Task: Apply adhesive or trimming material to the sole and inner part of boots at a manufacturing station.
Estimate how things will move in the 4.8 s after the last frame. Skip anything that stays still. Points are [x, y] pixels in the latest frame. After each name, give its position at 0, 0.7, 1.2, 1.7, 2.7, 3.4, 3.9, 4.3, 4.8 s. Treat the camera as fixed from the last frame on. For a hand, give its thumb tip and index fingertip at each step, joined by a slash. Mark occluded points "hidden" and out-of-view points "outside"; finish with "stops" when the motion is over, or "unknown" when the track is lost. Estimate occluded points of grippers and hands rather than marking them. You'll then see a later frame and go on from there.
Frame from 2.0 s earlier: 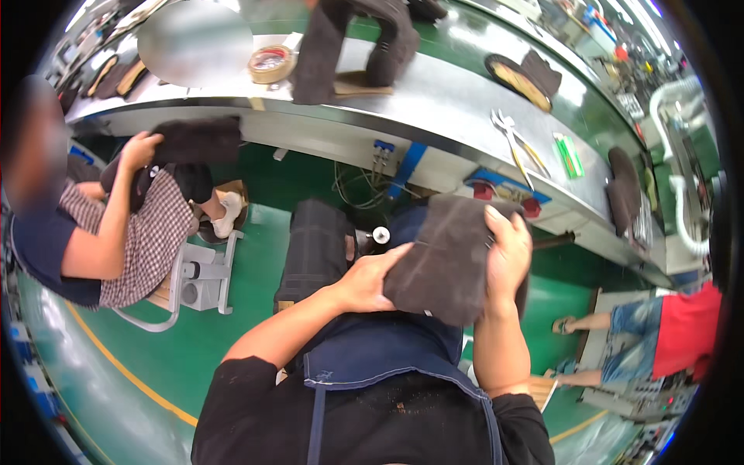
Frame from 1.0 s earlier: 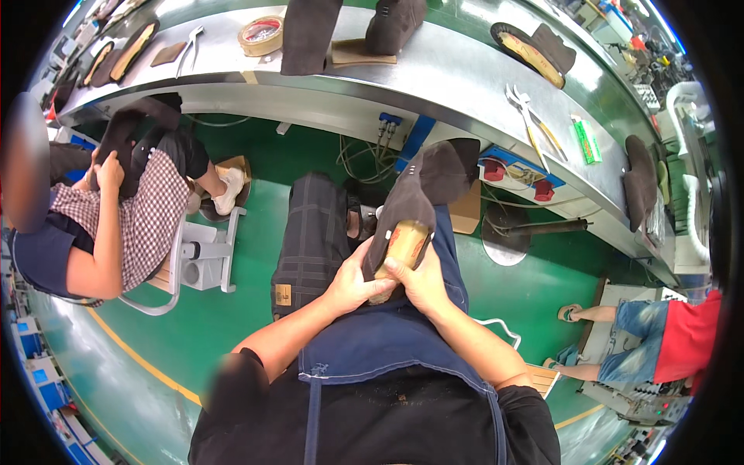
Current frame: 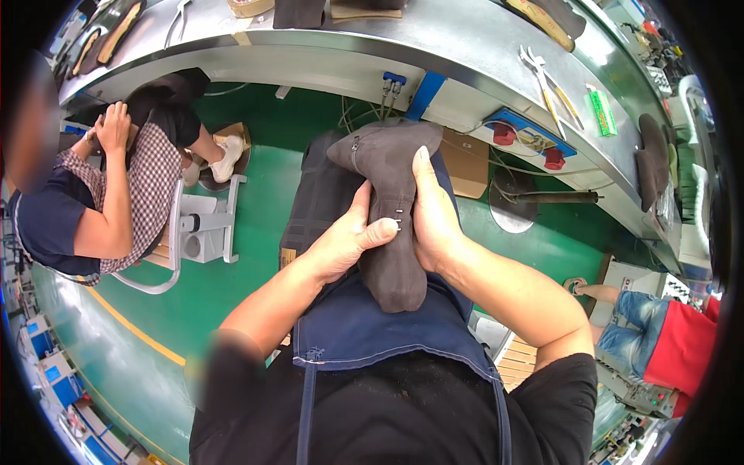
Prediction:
dark brown suede boot: [393, 203] [394, 200] [384, 196] [391, 195] [379, 189] [388, 185] stops
left hand: [392, 218]/[384, 177] [423, 222]/[396, 180] [399, 204]/[387, 179] [411, 210]/[390, 180] [355, 175]/[391, 184] [361, 176]/[395, 191] [362, 174]/[398, 185] stops
right hand: [425, 146]/[377, 160] [430, 168]/[387, 174] [392, 259]/[385, 206] [383, 277]/[387, 210] [389, 226]/[391, 201] [231, 2]/outside outside outside outside

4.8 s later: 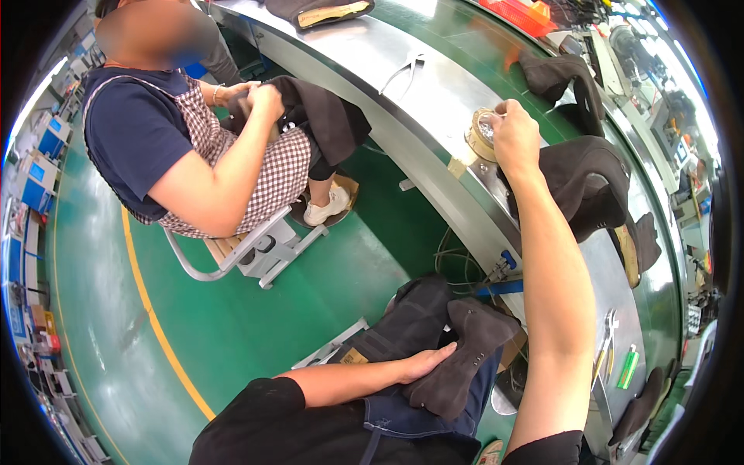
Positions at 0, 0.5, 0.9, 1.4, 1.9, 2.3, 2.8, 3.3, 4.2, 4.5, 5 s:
yellow-handled lasting pliers: [607, 341] [607, 341] [607, 341] [607, 341] [607, 341] [607, 341] [607, 341] [600, 349] [493, 395] [487, 395] [513, 383]
left hand: [454, 343]/[465, 362] [446, 334]/[459, 359] [456, 343]/[464, 359] [458, 344]/[460, 361] [460, 346]/[459, 360] [462, 347]/[460, 361] [456, 343]/[458, 361] [464, 349]/[460, 364] [456, 351]/[457, 364] [458, 349]/[458, 362] [466, 335]/[479, 352]
right hand: [495, 115]/[501, 115] [524, 326]/[524, 323] [487, 385]/[489, 383] [484, 386]/[491, 385] [482, 389]/[492, 389] [483, 388]/[492, 387] [601, 341]/[622, 333] [591, 369]/[605, 351] [508, 424]/[506, 398] [501, 419]/[503, 393] [474, 415]/[510, 383]

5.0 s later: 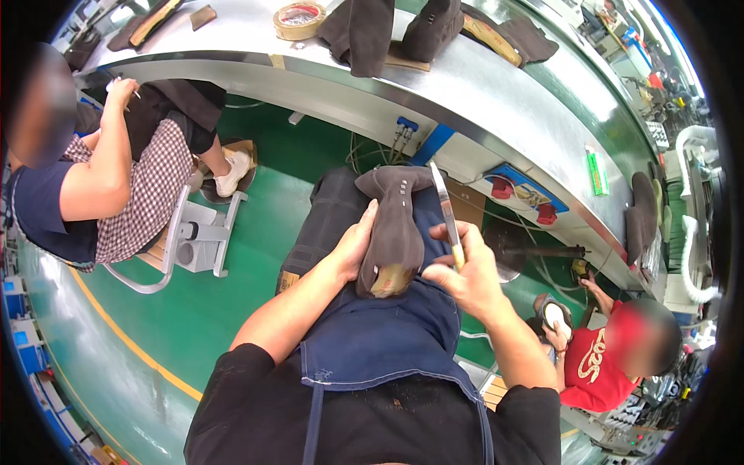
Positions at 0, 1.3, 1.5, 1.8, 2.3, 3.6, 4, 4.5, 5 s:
dark brown suede boot: [393, 228] [382, 227] [383, 224] [384, 223] [386, 215] [384, 225] [379, 237] [385, 208] [393, 232]
yellow-handled lasting pliers: [449, 221] [414, 238] [412, 233] [412, 220] [411, 216] [418, 205] [386, 216] [403, 228] [414, 230]
left hand: [373, 200]/[404, 213] [380, 169]/[398, 191] [380, 165]/[398, 188] [380, 164]/[400, 188] [367, 155]/[393, 186] [390, 210]/[402, 187] [381, 228]/[398, 194] [395, 300]/[406, 240] [384, 308]/[370, 228]
right hand: [420, 273]/[444, 223] [408, 256]/[409, 241] [406, 254]/[409, 241] [406, 249]/[410, 238] [397, 239]/[409, 233] [417, 244]/[425, 205] [402, 241]/[401, 206] [372, 297]/[395, 236] [384, 291]/[404, 243]

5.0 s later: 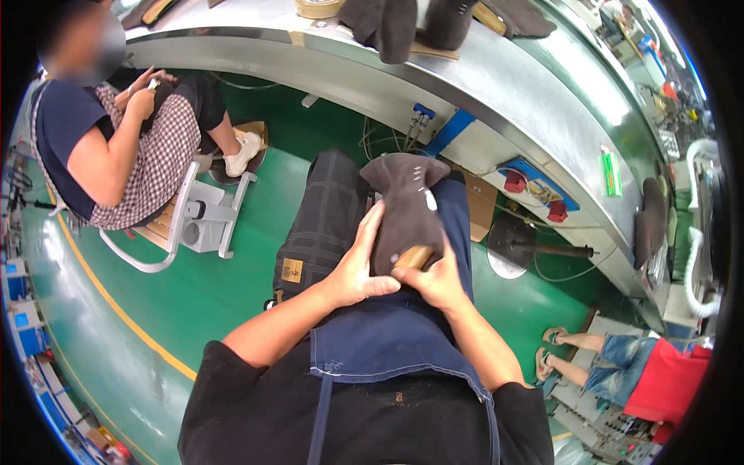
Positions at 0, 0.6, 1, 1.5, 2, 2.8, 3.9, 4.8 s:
dark brown suede boot: [407, 209] [529, 244] [519, 270] [456, 244] [412, 232] [401, 231] stops
yellow-handled lasting pliers: [431, 203] [462, 234] [482, 256] [505, 282] [431, 271] [419, 255] [443, 187] [414, 207]
left hand: [395, 286]/[382, 205] [394, 158]/[400, 164] [403, 210]/[411, 208] [378, 193]/[367, 193] [419, 251]/[389, 208] [385, 241]/[381, 218] [413, 219]/[402, 184] [404, 236]/[386, 218]
right hand: [395, 271]/[416, 223] [592, 299]/[578, 274] [593, 330]/[583, 308] [500, 243]/[490, 222] [428, 214]/[424, 219] [433, 267]/[415, 259] [450, 223]/[443, 172] [437, 250]/[418, 202]

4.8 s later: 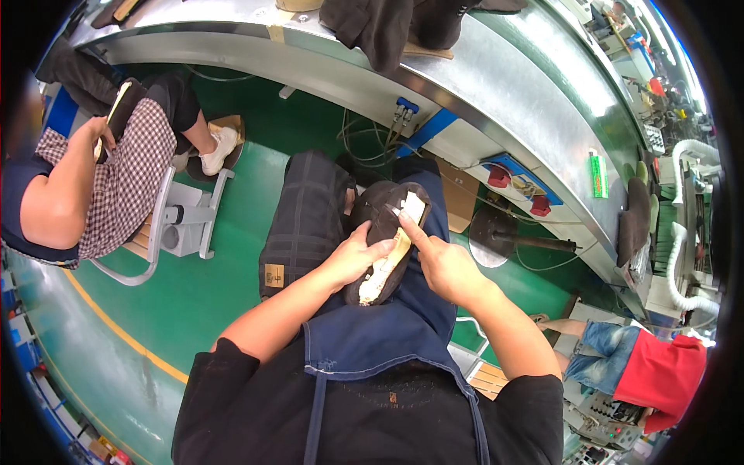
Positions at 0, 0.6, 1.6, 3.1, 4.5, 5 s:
dark brown suede boot: [389, 242] [391, 239] [388, 247] [403, 245] [443, 206] [437, 208]
yellow-handled lasting pliers: [402, 217] [433, 214] [441, 212] [490, 224] [468, 239] [483, 199]
left hand: [392, 245]/[372, 223] [388, 260]/[369, 227] [409, 183]/[414, 178] [413, 268]/[416, 263] [428, 223]/[446, 180] [429, 224]/[446, 196]
right hand: [425, 259]/[407, 214] [432, 238]/[436, 209] [461, 237]/[453, 214] [475, 242]/[479, 229] [471, 248]/[464, 238] [474, 221]/[482, 197]

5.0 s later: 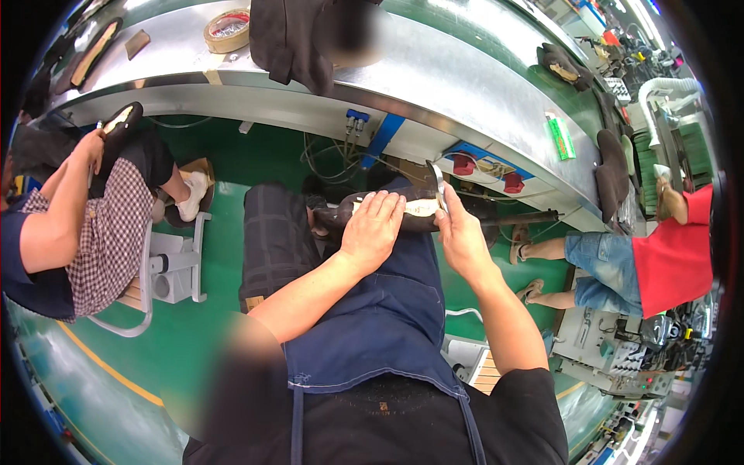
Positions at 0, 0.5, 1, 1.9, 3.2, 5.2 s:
dark brown suede boot: [398, 212] [401, 216] [398, 217] [402, 216] [399, 214] [473, 30]
yellow-handled lasting pliers: [441, 192] [415, 209] [389, 208] [369, 204] [529, 138] [529, 138]
left hand: [394, 228]/[403, 198] [392, 234]/[401, 210] [369, 233]/[347, 183] [372, 234]/[342, 175] [374, 232]/[388, 188] [381, 90]/[368, 83]
right hand: [436, 216]/[440, 190] [418, 225]/[422, 197] [396, 225]/[399, 193] [378, 225]/[378, 193] [496, 177]/[498, 164] [510, 36]/[499, 37]

